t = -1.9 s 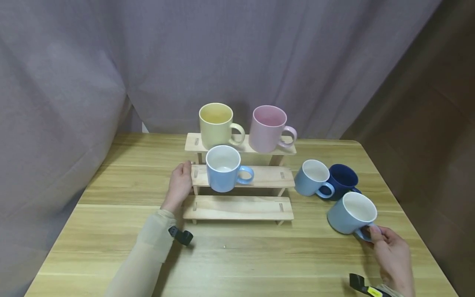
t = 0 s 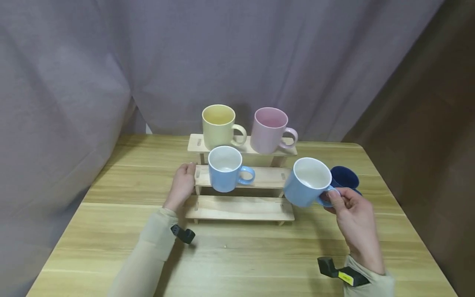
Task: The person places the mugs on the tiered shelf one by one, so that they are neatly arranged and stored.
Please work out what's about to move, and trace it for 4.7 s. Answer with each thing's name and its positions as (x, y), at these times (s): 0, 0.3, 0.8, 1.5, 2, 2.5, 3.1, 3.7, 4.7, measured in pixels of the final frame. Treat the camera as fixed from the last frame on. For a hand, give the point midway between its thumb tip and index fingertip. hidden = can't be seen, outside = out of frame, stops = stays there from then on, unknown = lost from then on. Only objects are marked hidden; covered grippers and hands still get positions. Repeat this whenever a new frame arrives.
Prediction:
light blue mug: (307, 182) (290, 177) (279, 172) (273, 168) stops
right hand: (334, 191) (317, 184) (304, 177) (297, 173) (297, 172) (297, 171) (319, 172) (346, 191) (337, 190)

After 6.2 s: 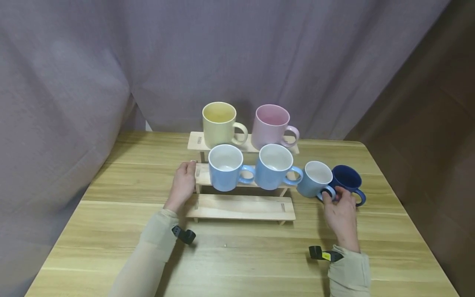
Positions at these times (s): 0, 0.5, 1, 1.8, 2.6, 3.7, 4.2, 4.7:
light blue mug: (315, 179) (314, 181) (314, 183) (314, 186) (323, 199) (257, 211) (229, 209) (228, 205)
right hand: (338, 190) (333, 192) (329, 194) (331, 197) (344, 209) (284, 216) (256, 213) (254, 209)

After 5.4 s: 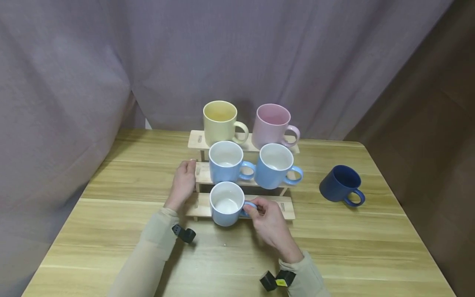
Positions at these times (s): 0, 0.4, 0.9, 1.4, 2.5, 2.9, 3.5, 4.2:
right hand: (252, 208) (252, 207) (254, 204) (279, 201) (370, 194) (369, 194) (367, 191) (363, 194)

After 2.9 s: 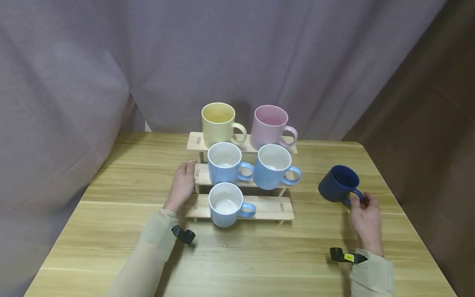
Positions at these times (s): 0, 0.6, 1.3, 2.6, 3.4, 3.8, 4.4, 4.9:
dark blue mug: (339, 183) (339, 183) (339, 183) (339, 191) (323, 204) (300, 208) (276, 207) (274, 206)
right hand: (368, 193) (365, 191) (361, 193) (362, 201) (352, 212) (329, 212) (303, 208) (300, 207)

